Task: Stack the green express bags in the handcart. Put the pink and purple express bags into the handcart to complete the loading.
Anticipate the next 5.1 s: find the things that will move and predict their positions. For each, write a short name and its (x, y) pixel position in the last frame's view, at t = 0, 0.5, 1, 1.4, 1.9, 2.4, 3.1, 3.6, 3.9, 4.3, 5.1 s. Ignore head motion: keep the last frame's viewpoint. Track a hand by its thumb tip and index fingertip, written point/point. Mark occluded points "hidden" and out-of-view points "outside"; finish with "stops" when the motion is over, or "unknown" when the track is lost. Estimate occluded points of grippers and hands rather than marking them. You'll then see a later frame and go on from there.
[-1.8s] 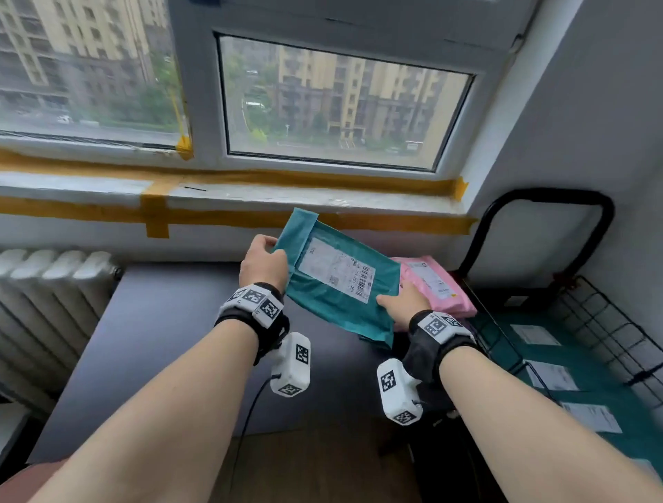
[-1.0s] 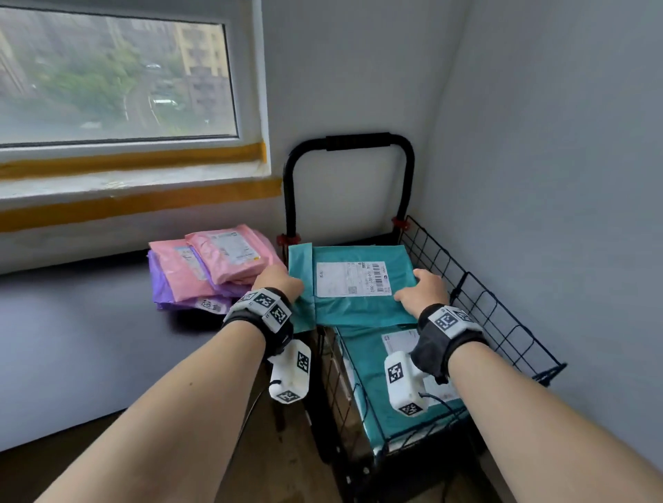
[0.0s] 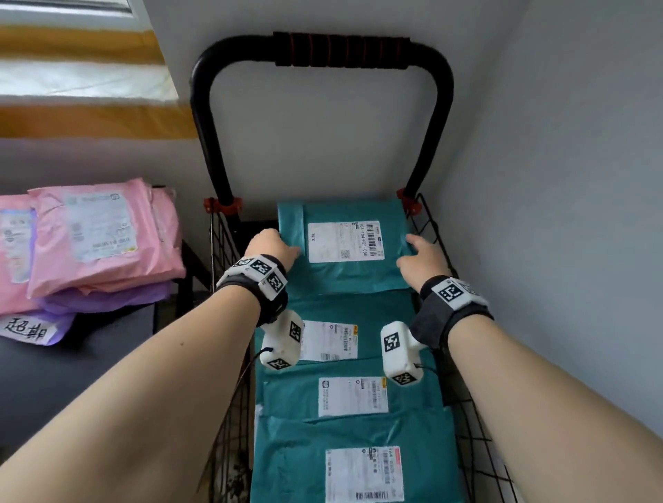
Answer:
green express bag: (345, 246) (343, 273) (343, 271) (337, 271) stops
left hand: (296, 248)/(289, 250) (306, 281)/(292, 276) (318, 279)/(300, 269) (312, 278)/(269, 254) (308, 288)/(264, 265) (305, 289)/(263, 265) (296, 305)/(263, 297) (289, 321)/(261, 325) (276, 315)/(236, 306) (268, 280)/(260, 243) outside
right hand: (401, 259)/(406, 233) (380, 287)/(384, 267) (383, 283)/(388, 264) (390, 278)/(401, 259) (375, 289)/(392, 263) (374, 287)/(391, 263) (386, 291)/(398, 294) (391, 305)/(401, 323) (398, 309)/(408, 300) (339, 264)/(336, 247) outside/(25, 292)

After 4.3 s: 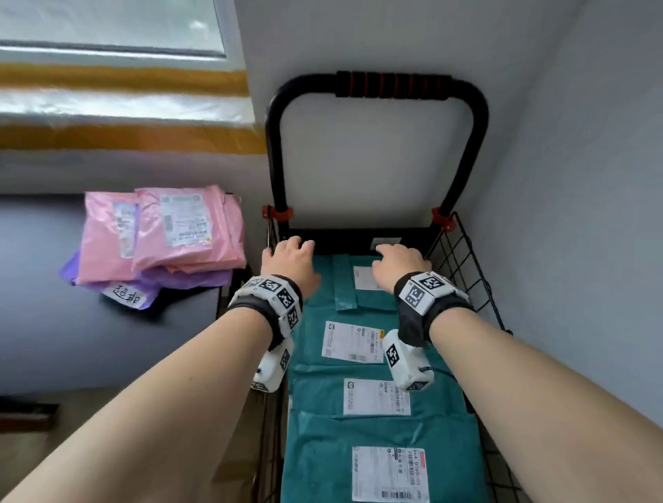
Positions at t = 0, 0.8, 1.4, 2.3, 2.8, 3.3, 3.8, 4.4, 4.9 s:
pink express bag with yellow-marked label: (182, 226) (182, 226) (182, 226) (197, 231) (139, 237) (146, 237) (143, 246) (242, 293) (351, 304)
left hand: (316, 272)/(311, 241) (27, 287)/(37, 252) (90, 273)/(99, 245) (148, 224)/(148, 205) (87, 230)/(68, 205) (77, 220)/(82, 230) (89, 213)/(109, 170) (159, 269)/(166, 284) (290, 300)/(299, 305)
right hand: (379, 262)/(376, 249) (123, 269)/(143, 257) (179, 256)/(187, 244) (186, 237)/(227, 235) (127, 244)/(160, 230) (152, 244)/(171, 239) (149, 226)/(118, 224) (261, 318)/(303, 279) (373, 362)/(374, 368)

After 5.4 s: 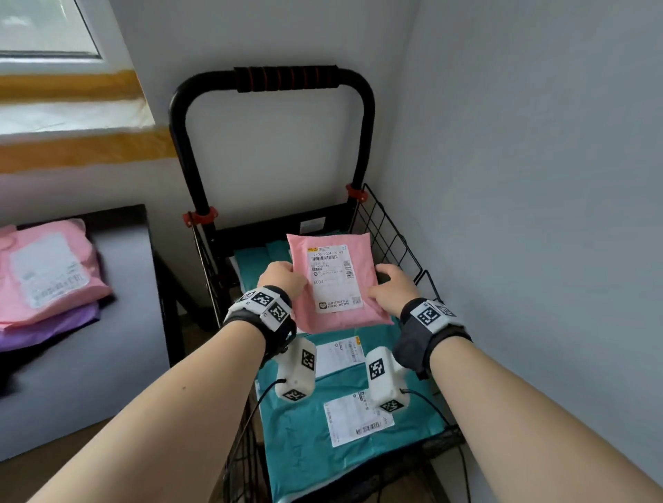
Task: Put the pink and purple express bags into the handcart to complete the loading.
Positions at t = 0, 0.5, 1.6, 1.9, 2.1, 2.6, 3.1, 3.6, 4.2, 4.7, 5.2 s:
pink express bag with yellow-marked label: (335, 280) (337, 260) (339, 268) (340, 263) (340, 260) stops
pink express bag with barcode label: (47, 272) (47, 272) (47, 272) (47, 272) (47, 272) (47, 272) (47, 272) (47, 272) (47, 272) (67, 275) (53, 270)
left hand: (300, 281)/(306, 283) (316, 266)/(319, 263) (343, 281)/(327, 247) (342, 272)/(325, 240) (332, 264)/(317, 238) (269, 273)/(253, 242) outside outside outside outside/(6, 240) outside
right hand: (369, 292)/(373, 267) (365, 257)/(363, 243) (361, 267)/(355, 246) (362, 258)/(356, 241) (357, 254)/(347, 243) (304, 260)/(295, 248) (46, 372)/(59, 333) outside outside (45, 282)/(86, 264) (57, 249)/(42, 248)

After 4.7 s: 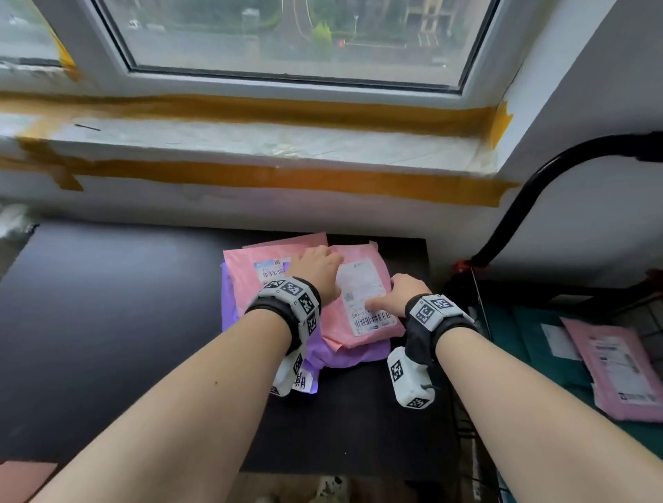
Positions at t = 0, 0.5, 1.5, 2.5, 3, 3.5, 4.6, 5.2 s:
pink express bag with barcode label: (359, 296) (357, 290) (342, 326) (379, 288) (483, 374) outside (585, 374) (567, 362)
left hand: (335, 283)/(340, 257) (334, 276)/(345, 227) (335, 258)/(336, 263) (348, 253)/(346, 261) (449, 298)/(438, 342) outside (557, 346)/(554, 354) (598, 385)/(572, 325)
right hand: (362, 308)/(385, 296) (382, 281)/(379, 282) (423, 285)/(412, 277) (408, 302)/(419, 304) (541, 407)/(533, 407) outside outside/(653, 376) (621, 381)/(625, 352)

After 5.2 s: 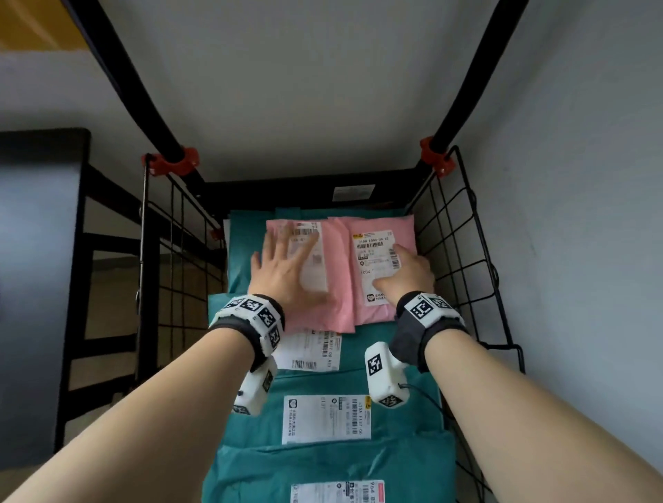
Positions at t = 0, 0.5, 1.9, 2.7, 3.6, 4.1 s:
pink express bag with barcode label: (311, 272) (301, 269) (289, 266) stops
left hand: (332, 293)/(313, 226) (323, 297)/(303, 233) (160, 321)/(160, 255) outside outside outside
right hand: (375, 282)/(393, 247) (379, 287)/(380, 249) (231, 291)/(229, 248) outside outside outside

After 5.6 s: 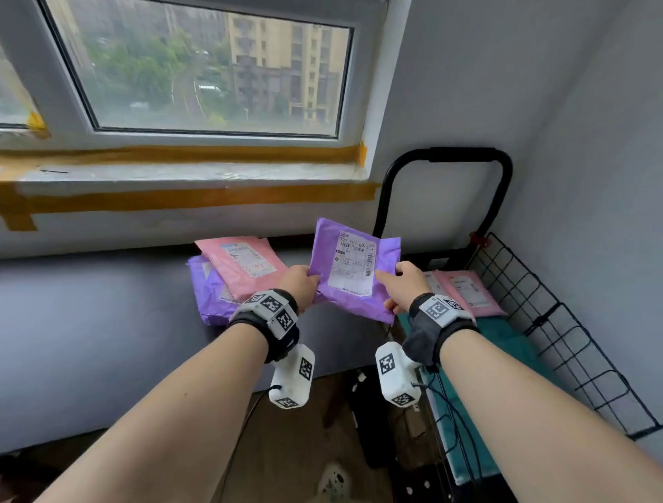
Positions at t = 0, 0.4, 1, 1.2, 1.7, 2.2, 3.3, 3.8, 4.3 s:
purple express bag: (354, 268) (418, 286) (504, 300) (522, 301) (512, 320) (502, 325) (509, 317) (547, 307) (547, 307)
left hand: (316, 274)/(322, 283) (379, 327)/(384, 315) (465, 309)/(472, 313) (484, 311)/(492, 312) (486, 330)/(484, 331) (439, 306)/(414, 299) (455, 292)/(445, 277) (473, 273)/(463, 255) (437, 271)/(429, 248)
right hand: (377, 273)/(384, 276) (447, 309)/(442, 296) (528, 317)/(521, 314) (545, 312)/(534, 311) (535, 328)/(524, 327) (508, 316)/(513, 308) (513, 300)/(502, 290) (514, 274)/(496, 262) (455, 275)/(437, 259)

